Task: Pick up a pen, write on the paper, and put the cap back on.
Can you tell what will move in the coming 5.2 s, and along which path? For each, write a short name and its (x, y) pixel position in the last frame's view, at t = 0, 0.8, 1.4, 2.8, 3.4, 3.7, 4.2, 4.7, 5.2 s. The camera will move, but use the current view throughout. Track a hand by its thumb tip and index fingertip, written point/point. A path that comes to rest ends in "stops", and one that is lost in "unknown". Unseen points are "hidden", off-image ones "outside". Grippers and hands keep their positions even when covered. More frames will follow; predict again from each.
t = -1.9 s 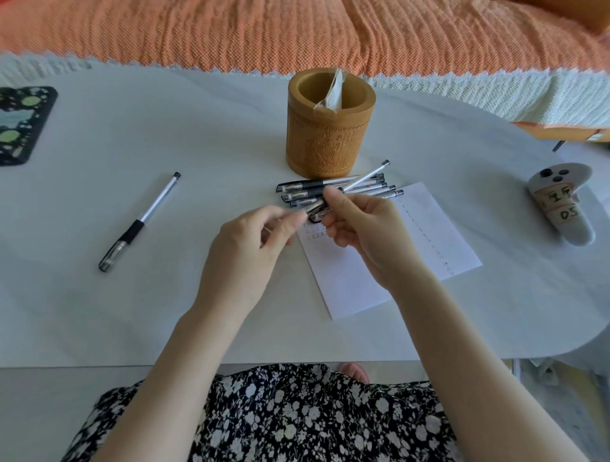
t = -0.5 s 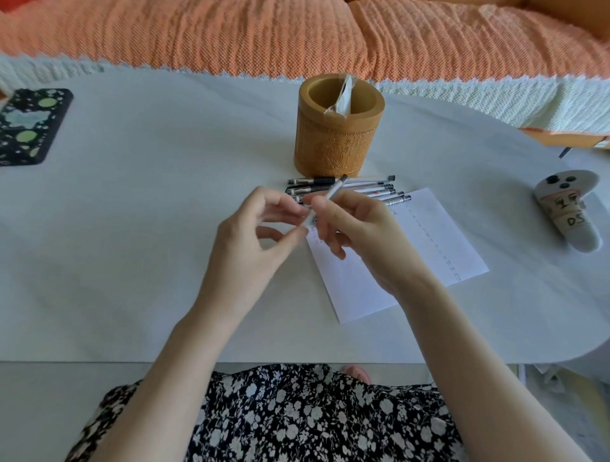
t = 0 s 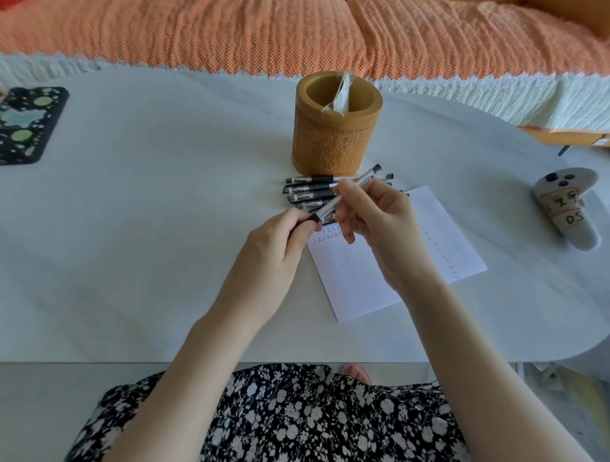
clear gel pen with black grip: (329, 207) (409, 199) (406, 197) stops
clear pen cap with black clip: (307, 223) (302, 252) (315, 270) (315, 274) stops
left hand: (309, 220)/(318, 226) (344, 255)/(330, 243) (354, 290)/(347, 248) stops
right hand: (343, 183)/(335, 197) (382, 191)/(364, 183) (367, 199)/(382, 219) (368, 202)/(383, 223) stops

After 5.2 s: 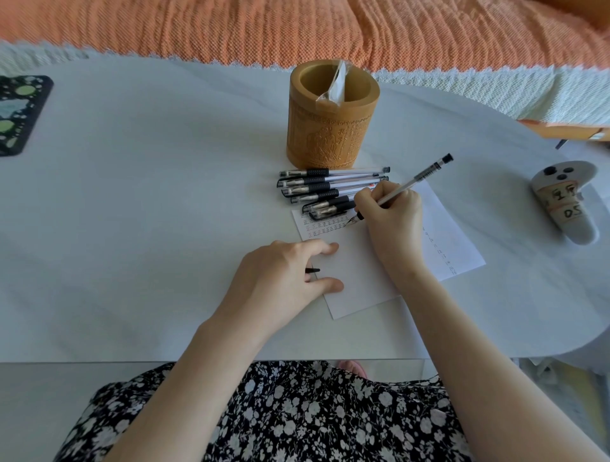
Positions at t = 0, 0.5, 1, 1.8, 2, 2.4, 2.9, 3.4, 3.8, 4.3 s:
clear gel pen with black grip: (400, 189) (401, 188) (404, 187) (430, 183) (429, 191) (403, 193) (399, 194) (351, 209) (348, 210) (336, 205)
clear pen cap with black clip: (310, 271) (310, 270) (311, 271) (308, 232) (308, 221) (304, 233) (309, 233) (296, 225) (293, 226) (288, 217)
left hand: (348, 281)/(341, 241) (350, 282)/(343, 241) (349, 280)/(343, 239) (318, 232)/(329, 215) (317, 234)/(332, 209) (332, 237)/(325, 224) (336, 236)/(324, 211) (327, 221)/(318, 220) (324, 220)/(317, 215) (317, 204)/(312, 197)
right hand: (363, 199)/(376, 218) (364, 200)/(379, 216) (366, 199)/(381, 215) (394, 159)/(390, 189) (403, 166)/(387, 194) (372, 177)/(371, 201) (364, 184)/(366, 204) (339, 204)/(326, 220) (329, 211)/(324, 220) (367, 178)/(357, 188)

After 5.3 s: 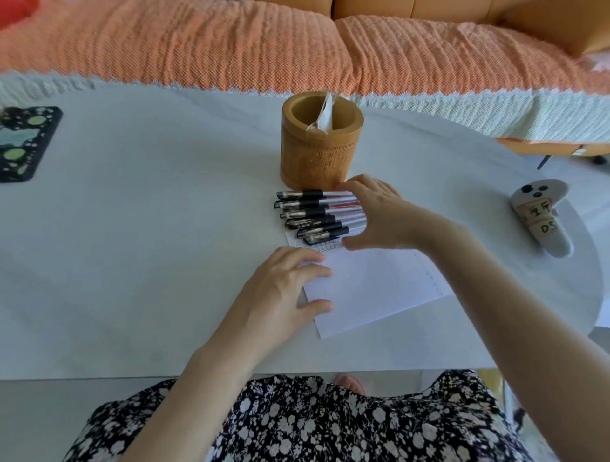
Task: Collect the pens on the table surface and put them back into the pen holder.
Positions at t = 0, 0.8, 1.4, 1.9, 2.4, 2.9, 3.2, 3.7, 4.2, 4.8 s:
bunch of gel pens: (334, 211) (331, 210) (414, 155) (412, 161) (431, 158) (432, 147) (410, 95) (358, 112) (332, 117) (306, 118)
bamboo pen holder: (320, 143) (320, 143) (320, 143) (322, 143) (325, 173) (321, 186) stops
left hand: (332, 303)/(331, 269) (330, 299)/(333, 267) (304, 230)/(299, 198) (332, 161)/(297, 105) (352, 197)/(297, 132) (345, 215)/(296, 142) (345, 88)/(351, 97) (348, 126)/(372, 138) (333, 134)/(355, 154) (311, 137)/(323, 144)
right hand: (337, 241)/(333, 184) (328, 216)/(329, 199) (386, 166)/(384, 164) (381, 165)/(381, 161) (397, 165)/(398, 162) (398, 147)/(391, 150) (375, 88)/(350, 106) (322, 103)/(307, 117) (307, 89)/(286, 120) (323, 75)/(303, 120)

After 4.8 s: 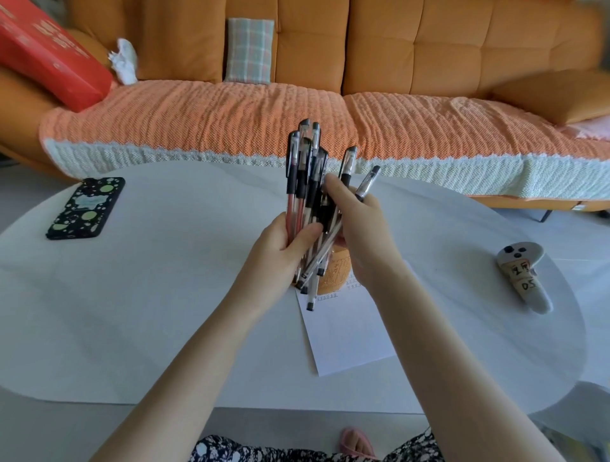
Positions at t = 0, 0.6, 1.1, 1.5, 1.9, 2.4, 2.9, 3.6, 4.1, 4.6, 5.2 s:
bunch of gel pens: (314, 207) (246, 190) (261, 201) (277, 200) (246, 199) (274, 202) (289, 202) (254, 199) (267, 203) (275, 210) (278, 216)
left hand: (317, 218)/(326, 221) (262, 199)/(268, 203) (276, 208)/(285, 216) (288, 205)/(306, 213) (268, 210)/(277, 218) (292, 218)/(301, 229) (298, 217)/(314, 224) (275, 220)/(280, 227) (286, 224)/(291, 231) (291, 229)/(292, 237) (294, 231)/(287, 241)
right hand: (326, 176)/(312, 203) (343, 153)/(334, 160) (298, 176)/(311, 177) (290, 189)/(296, 208) (347, 141)/(343, 156) (318, 159)/(331, 174) (307, 179)/(309, 198) (316, 191)/(325, 198) (312, 187)/(301, 162) (311, 202)/(311, 190) (310, 202)/(297, 196)

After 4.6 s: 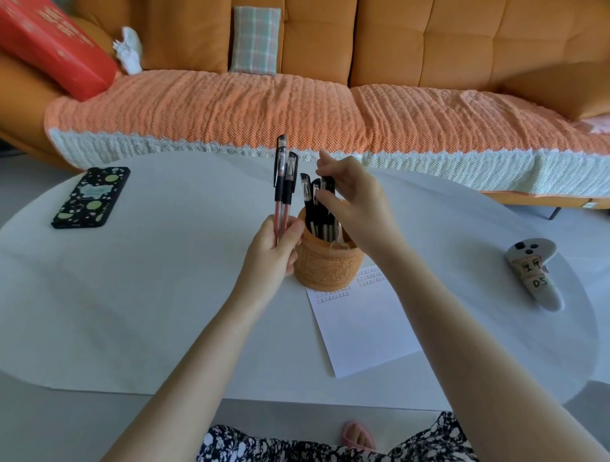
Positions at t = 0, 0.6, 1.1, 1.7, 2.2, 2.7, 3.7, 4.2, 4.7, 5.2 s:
bunch of gel pens: (284, 200) (287, 207) (317, 185) (330, 202) (333, 212) (333, 212) (333, 212) (333, 212) (333, 212) (346, 190)
bamboo pen holder: (329, 248) (329, 248) (329, 248) (329, 248) (329, 248) (329, 248) (335, 249) (335, 249) (337, 248) (345, 224)
left hand: (299, 221)/(299, 229) (301, 223)/(294, 233) (328, 215)/(318, 229) (310, 210)/(328, 232) (288, 211)/(301, 208) (297, 216)/(307, 213) (341, 269)/(299, 211) (343, 271)/(301, 207) (351, 299)/(313, 238) (331, 315)/(308, 258)
right hand: (320, 194)/(320, 181) (318, 193)/(305, 187) (306, 157)/(311, 171) (340, 182)/(338, 197) (419, 132)/(418, 143) (376, 168)/(382, 167) (332, 194)/(324, 170) (316, 197)/(302, 171) (320, 250)/(363, 182) (330, 233)/(360, 182)

